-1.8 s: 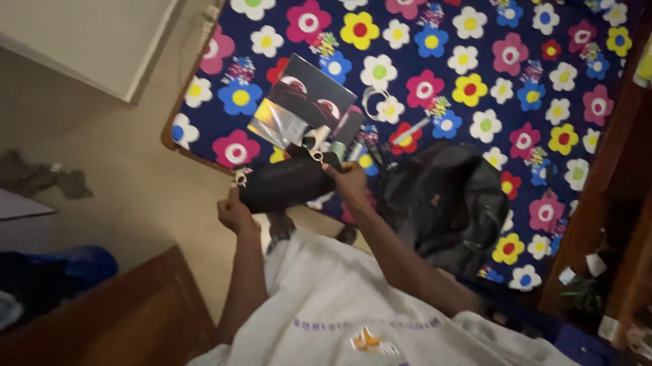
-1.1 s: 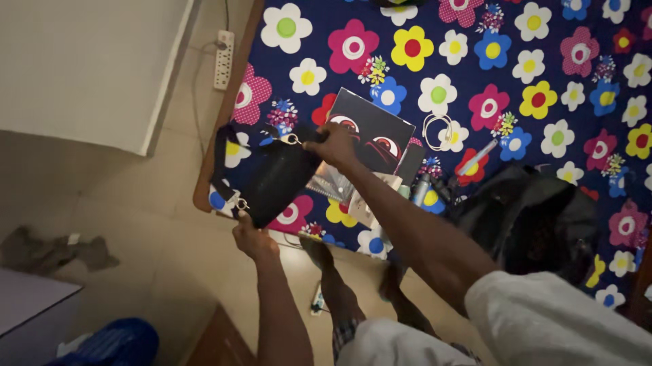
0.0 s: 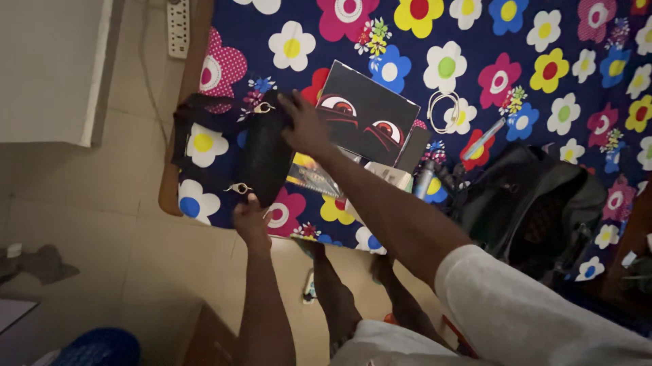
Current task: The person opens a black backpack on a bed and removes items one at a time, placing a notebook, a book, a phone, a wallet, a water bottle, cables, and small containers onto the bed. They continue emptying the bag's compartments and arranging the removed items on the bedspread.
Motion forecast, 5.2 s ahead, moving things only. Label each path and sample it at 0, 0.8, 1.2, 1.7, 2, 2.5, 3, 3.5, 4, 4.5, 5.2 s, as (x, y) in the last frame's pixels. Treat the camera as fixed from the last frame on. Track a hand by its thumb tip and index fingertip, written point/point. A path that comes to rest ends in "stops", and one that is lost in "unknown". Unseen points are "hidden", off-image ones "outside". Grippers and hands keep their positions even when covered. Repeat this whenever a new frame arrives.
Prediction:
black cylindrical speaker with strap: (265, 155) (257, 171) stops
black leather bag: (532, 211) (532, 211) (532, 211) (532, 211) (532, 211) (532, 211) (532, 211) (532, 211) (532, 211) (532, 211) (498, 205)
bunch of keys: hidden hidden hidden hidden hidden (537, 226) (537, 226) (537, 226) (532, 216) (479, 201) hidden
left hand: (251, 198)/(252, 203) (255, 191)/(223, 203) (355, 232)/(332, 223) (528, 275)/(515, 262) (617, 333)/(594, 310) (618, 320)/(606, 315) (604, 319)/(586, 305) (575, 277)/(575, 264) (536, 259)/(524, 259) (551, 260)/(552, 251) (496, 254)/(484, 245)
right hand: (286, 131)/(284, 95) (270, 185)/(278, 149) (374, 251)/(384, 221) (574, 317)/(577, 283) outside/(642, 303) (621, 333)/(609, 308) (592, 285)/(589, 267) (564, 248)/(577, 233) (568, 228)/(564, 223) (512, 214)/(504, 207) (532, 212)/(527, 206)

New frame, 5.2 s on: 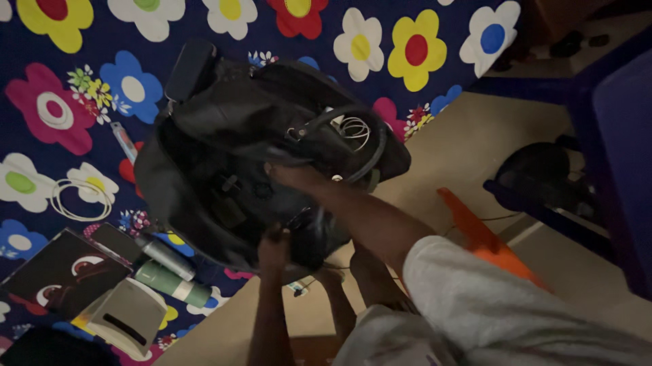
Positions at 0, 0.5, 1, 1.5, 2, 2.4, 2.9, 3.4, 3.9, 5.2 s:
black leather bag: (265, 165) (269, 162) (295, 191) stops
bunch of keys: hidden hidden (255, 232) (230, 258) (176, 246) (119, 183) (110, 174) stops
perfume bottle with green cap: (228, 211) (228, 211) hidden hidden hidden hidden hidden hidden hidden (255, 199)
left hand: (286, 229)/(278, 224) (288, 223)/(284, 218) (234, 265)/(241, 253) (197, 304)/(204, 297) (133, 301)/(138, 290) (50, 276)/(34, 256) (205, 304)/(210, 286) (291, 239)/(283, 225) (315, 203)/(310, 195) (260, 198)/(261, 195)
right hand: (268, 164)/(263, 159) (285, 189)/(283, 184) (250, 250)/(244, 236) (215, 286)/(214, 285) (160, 272)/(153, 281) (87, 232)/(86, 211) (249, 261)/(236, 257) (308, 228)/(302, 212) (326, 204)/(327, 199) (313, 225)/(311, 221)

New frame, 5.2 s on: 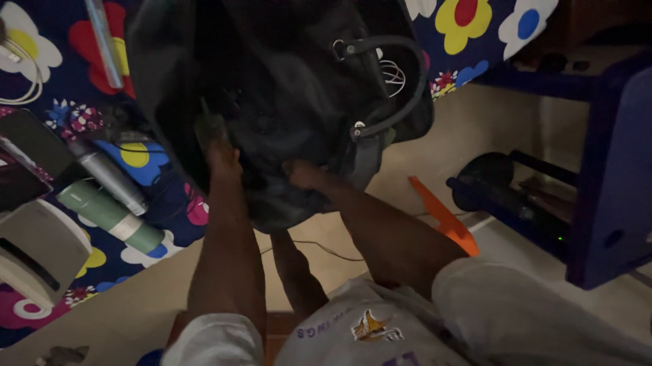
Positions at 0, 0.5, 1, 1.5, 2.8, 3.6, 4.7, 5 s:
eyeglasses: (269, 137) (285, 128) (283, 119) (333, 31) outside outside stops
perfume bottle with green cap: (209, 127) (228, 122) (255, 129) (272, 131) (272, 131) hidden (291, 137) (291, 132)
left hand: (217, 126)/(218, 124) (238, 130)/(235, 140) (257, 141)/(247, 140) (315, 59)/(322, 52) outside (292, 108)/(267, 94) (274, 124)/(273, 114) (254, 122)/(289, 118)
right hand: (279, 168)/(276, 164) (289, 144)/(285, 144) (288, 139)/(280, 137) (351, 60)/(333, 57) outside (305, 110)/(305, 84) (288, 143)/(292, 125) (292, 141)/(290, 123)

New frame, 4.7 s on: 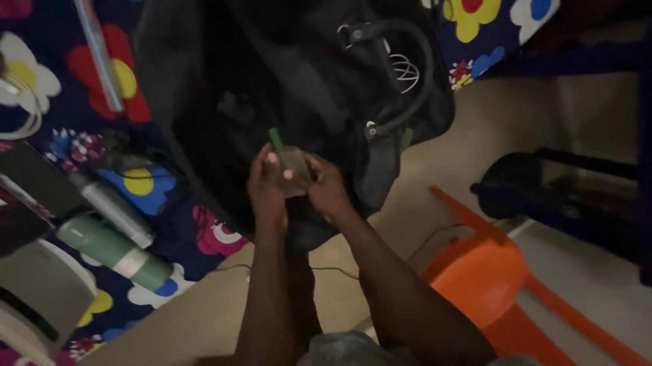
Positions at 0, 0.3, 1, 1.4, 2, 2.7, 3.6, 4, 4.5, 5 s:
perfume bottle with green cap: (291, 169) (289, 165) (432, 71) outside (459, 28) (473, 20) stops
small round dark-rimmed container: hidden hidden hidden outside outside (399, 4) stops
left hand: (272, 157)/(272, 147) (248, 158)/(287, 150) (357, 78)/(340, 64) outside (395, 2)/outside (441, 30)/(426, 27) (280, 155)/(263, 161) (312, 163)/(309, 157) (319, 183)/(316, 185) (322, 186)/(316, 186)
right hand: (288, 175)/(292, 156) (290, 173)/(287, 155) (438, 78)/(427, 66) outside (461, 31)/(454, 31) (479, 43)/(465, 51) (310, 178)/(317, 178) (325, 176)/(334, 178) (328, 188)/(330, 184) (327, 187)/(331, 186)

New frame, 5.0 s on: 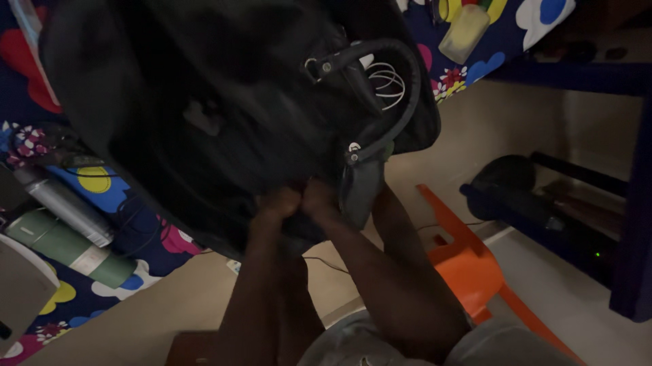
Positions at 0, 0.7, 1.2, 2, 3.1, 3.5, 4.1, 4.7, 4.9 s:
flat dark box with white end: hidden hidden (277, 188) outside outside stops
left hand: (294, 195)/(289, 193) (287, 196)/(281, 198) (278, 197)/(264, 193) outside/(433, 5) outside (271, 154)/(268, 147) (254, 156)/(232, 177) (242, 156)/(232, 160) (249, 141)/(241, 142)
right hand: (302, 193)/(308, 191) (286, 192)/(290, 180) (277, 194)/(278, 166) outside outside (286, 168)/(274, 153) (286, 181)/(279, 175) (301, 186)/(304, 181) (270, 162)/(273, 155)

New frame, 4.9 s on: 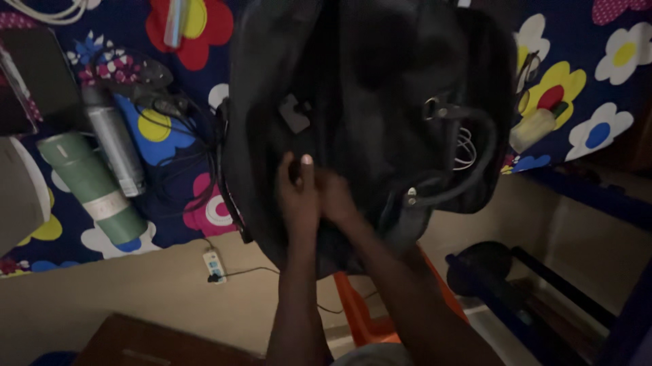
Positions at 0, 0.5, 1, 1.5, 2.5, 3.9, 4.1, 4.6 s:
black leather bag: (362, 127) (333, 124) (329, 130) (340, 120) (340, 120) (340, 120) (345, 141) (341, 140)
small square grey bottle: (294, 114) (317, 120) (345, 127) (384, 137) (539, 17) (535, 59) stops
left hand: (305, 162)/(288, 156) (277, 85)/(267, 88) (272, 83)/(263, 76) (379, 137)/(353, 120) (537, 18)/(538, 2) (301, 130)/(282, 115) (288, 105)/(262, 87) (299, 127)/(257, 107)
right hand: (304, 184)/(306, 177) (282, 83)/(284, 54) (283, 100)/(279, 75) (387, 161)/(380, 110) (578, 6)/outside (324, 169)/(323, 142) (334, 142)/(339, 123) (328, 95)/(341, 99)

